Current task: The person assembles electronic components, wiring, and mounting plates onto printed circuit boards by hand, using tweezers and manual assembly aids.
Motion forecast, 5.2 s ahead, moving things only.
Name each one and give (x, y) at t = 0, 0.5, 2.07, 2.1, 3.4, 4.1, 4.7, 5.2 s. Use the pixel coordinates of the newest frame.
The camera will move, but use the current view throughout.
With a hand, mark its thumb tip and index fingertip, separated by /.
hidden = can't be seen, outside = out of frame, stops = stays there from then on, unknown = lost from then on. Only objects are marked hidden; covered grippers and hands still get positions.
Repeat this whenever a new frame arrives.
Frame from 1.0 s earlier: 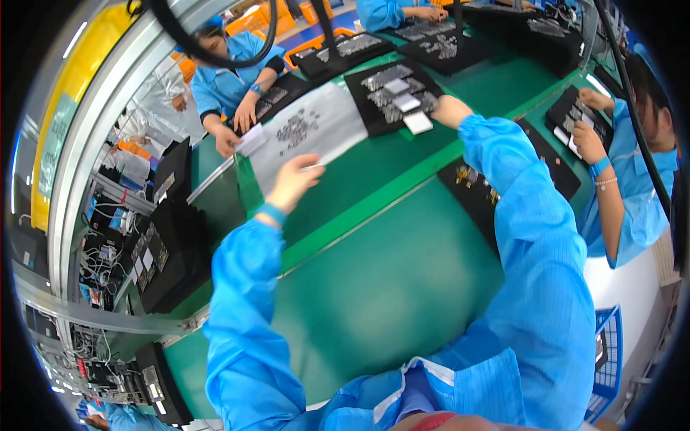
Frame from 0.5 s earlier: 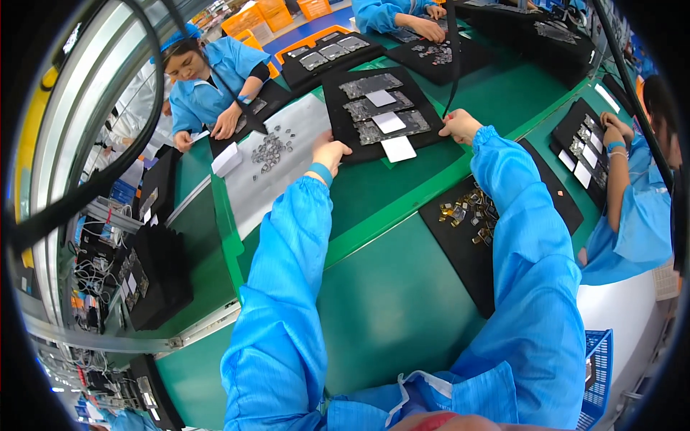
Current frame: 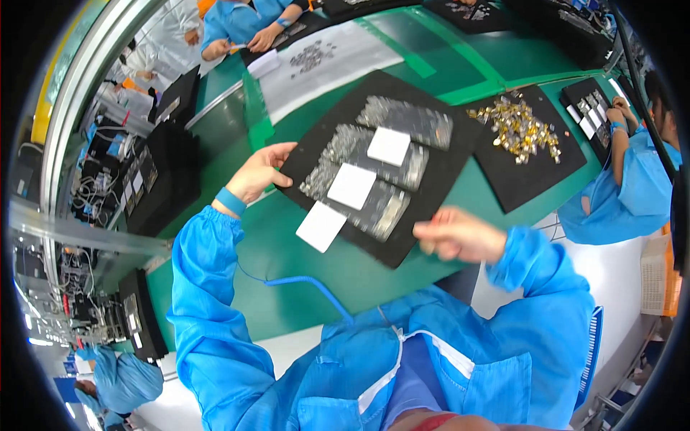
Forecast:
black foam tray: (377, 167) (379, 219) stops
circuit board with white label: (354, 198) (328, 240) stops
circuit board with white label: (379, 155) (363, 212) stops
circuit board with white label: (406, 122) (407, 198) stops
small red pick tool: hidden hidden (407, 222) (403, 223) (376, 255) hidden hidden (344, 258)
small gold flex component: hidden hidden (389, 231) (384, 233) (348, 252) (336, 262) stops
left hand: (290, 184)/(304, 145) (267, 248)/(255, 219) (384, 224)/(395, 215) (378, 229)/(389, 219) (350, 285)/(340, 263) stops
right hand: (417, 227)/(432, 243) (379, 302)/(371, 312) (387, 251)/(390, 228) (383, 253)/(386, 227) (364, 257)/(359, 252) (351, 258)/(352, 252) (353, 250)/(352, 243) (347, 259)/(348, 251)

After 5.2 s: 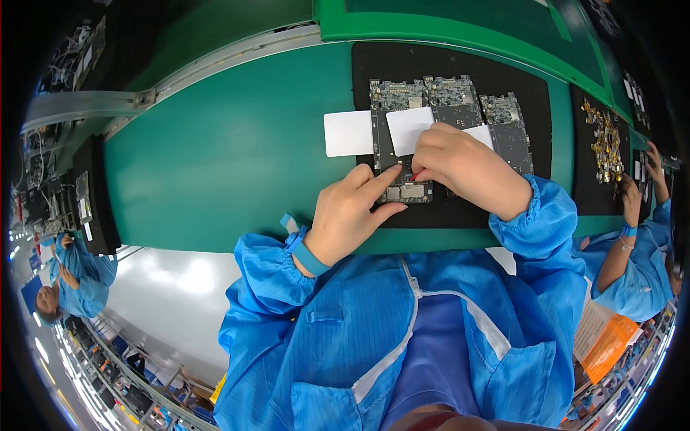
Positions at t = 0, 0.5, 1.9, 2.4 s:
small red pick tool: (416, 176) (434, 165) (504, 170) (504, 157)
small gold flex component: hidden (386, 178) (475, 180) (484, 156)
left hand: (396, 211)/(397, 170) (405, 213)/(388, 119) (469, 192)/(461, 179) (444, 201)/(453, 182)
right hand: (421, 179)/(427, 168) (439, 177)/(439, 167) (485, 181)/(484, 176) (489, 159)/(484, 144)

